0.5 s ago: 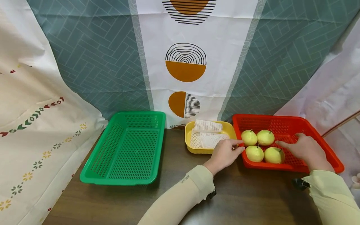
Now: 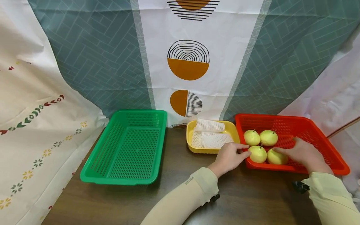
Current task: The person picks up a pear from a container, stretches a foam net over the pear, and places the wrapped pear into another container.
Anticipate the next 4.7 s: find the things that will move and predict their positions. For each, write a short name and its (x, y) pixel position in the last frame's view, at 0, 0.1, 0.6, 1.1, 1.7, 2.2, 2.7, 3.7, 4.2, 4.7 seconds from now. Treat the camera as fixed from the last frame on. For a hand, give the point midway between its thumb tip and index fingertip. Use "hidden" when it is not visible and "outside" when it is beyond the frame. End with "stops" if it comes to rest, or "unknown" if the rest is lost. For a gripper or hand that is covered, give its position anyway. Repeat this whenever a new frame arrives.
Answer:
yellow-green pear: (277, 156) (277, 156) (276, 155) (276, 155) (280, 150) (281, 141) (275, 135) (248, 134) (227, 146) (217, 152)
left hand: (249, 150) (249, 151) (249, 151) (249, 151) (249, 151) (249, 151) (249, 151) (221, 137) (205, 135) (208, 149)
right hand: (284, 145) (284, 145) (277, 156) (275, 157) (279, 151) (282, 140) (277, 132) (249, 133) (227, 144) (216, 150)

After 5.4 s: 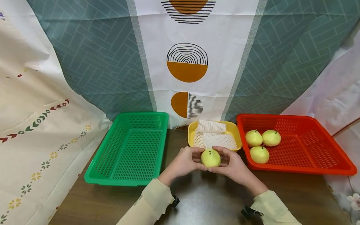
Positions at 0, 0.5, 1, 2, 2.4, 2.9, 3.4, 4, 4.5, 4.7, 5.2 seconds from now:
yellow-green pear: (210, 159) (208, 163) (211, 164) stops
left hand: (207, 160) (205, 165) (206, 166) (206, 168) (206, 168) (207, 167) (206, 164) (193, 129) (188, 134) (189, 137) (189, 140)
right hand: (210, 159) (208, 164) (210, 165) (209, 166) (209, 167) (211, 167) (211, 166) (215, 155) (217, 143) (217, 143) (213, 145)

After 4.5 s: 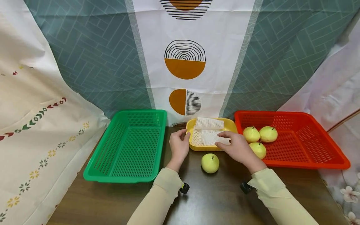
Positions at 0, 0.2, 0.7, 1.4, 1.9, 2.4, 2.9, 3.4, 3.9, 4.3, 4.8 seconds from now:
white foam net sleeve: (215, 138) (215, 138) (215, 138) (211, 138) (212, 137) (211, 139) (212, 137) (207, 135) (207, 136) (207, 138) (208, 147)
left hand: (187, 131) (187, 134) (187, 138) (187, 138) (187, 138) (187, 138) (188, 138) (198, 134) (204, 136) (205, 138) (207, 138)
right hand: (215, 140) (215, 140) (211, 142) (209, 137) (210, 139) (213, 141) (214, 132) (211, 128) (209, 133) (210, 134) (210, 137)

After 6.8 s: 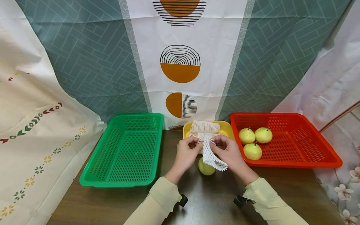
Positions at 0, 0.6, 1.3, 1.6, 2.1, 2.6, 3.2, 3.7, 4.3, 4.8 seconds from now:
white foam net sleeve: (211, 154) (208, 149) (207, 151) (208, 156) (208, 157) (208, 157) (209, 156) (208, 159) (207, 160) (204, 160)
left hand: (201, 143) (199, 146) (200, 150) (200, 154) (198, 156) (198, 158) (206, 159) (206, 165) (204, 167) (202, 164)
right hand: (209, 143) (211, 147) (215, 151) (215, 155) (214, 155) (210, 160) (207, 160) (205, 164) (205, 167) (204, 164)

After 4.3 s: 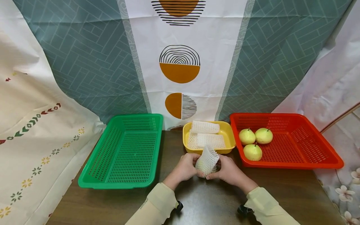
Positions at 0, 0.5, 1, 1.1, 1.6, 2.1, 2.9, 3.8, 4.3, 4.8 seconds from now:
yellow-green pear: (206, 166) (203, 166) (203, 165) (203, 164) (203, 165) (202, 164) (203, 157) (205, 141) (204, 137) (202, 136)
white foam net sleeve: (207, 161) (204, 161) (204, 160) (203, 160) (203, 162) (203, 161) (203, 154) (205, 138) (204, 135) (202, 134)
left hand: (203, 168) (202, 165) (203, 165) (203, 166) (202, 167) (203, 165) (201, 156) (198, 138) (197, 136) (196, 135)
right hand: (205, 168) (204, 165) (201, 166) (201, 166) (202, 166) (202, 164) (205, 158) (207, 140) (208, 139) (208, 137)

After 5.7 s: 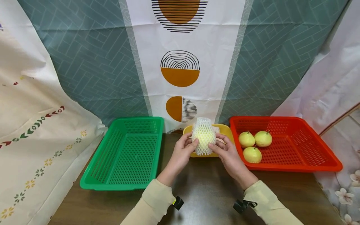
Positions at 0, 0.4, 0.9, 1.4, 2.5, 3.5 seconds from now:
yellow-green pear: (204, 138) (204, 138) (204, 137) (203, 139) (187, 130) (156, 118)
white foam net sleeve: (204, 136) (204, 136) (204, 134) (203, 135) (187, 127) (156, 115)
left hand: (195, 136) (196, 135) (201, 137) (201, 139) (188, 131) (156, 118)
right hand: (211, 139) (210, 138) (210, 138) (207, 140) (192, 134) (158, 150)

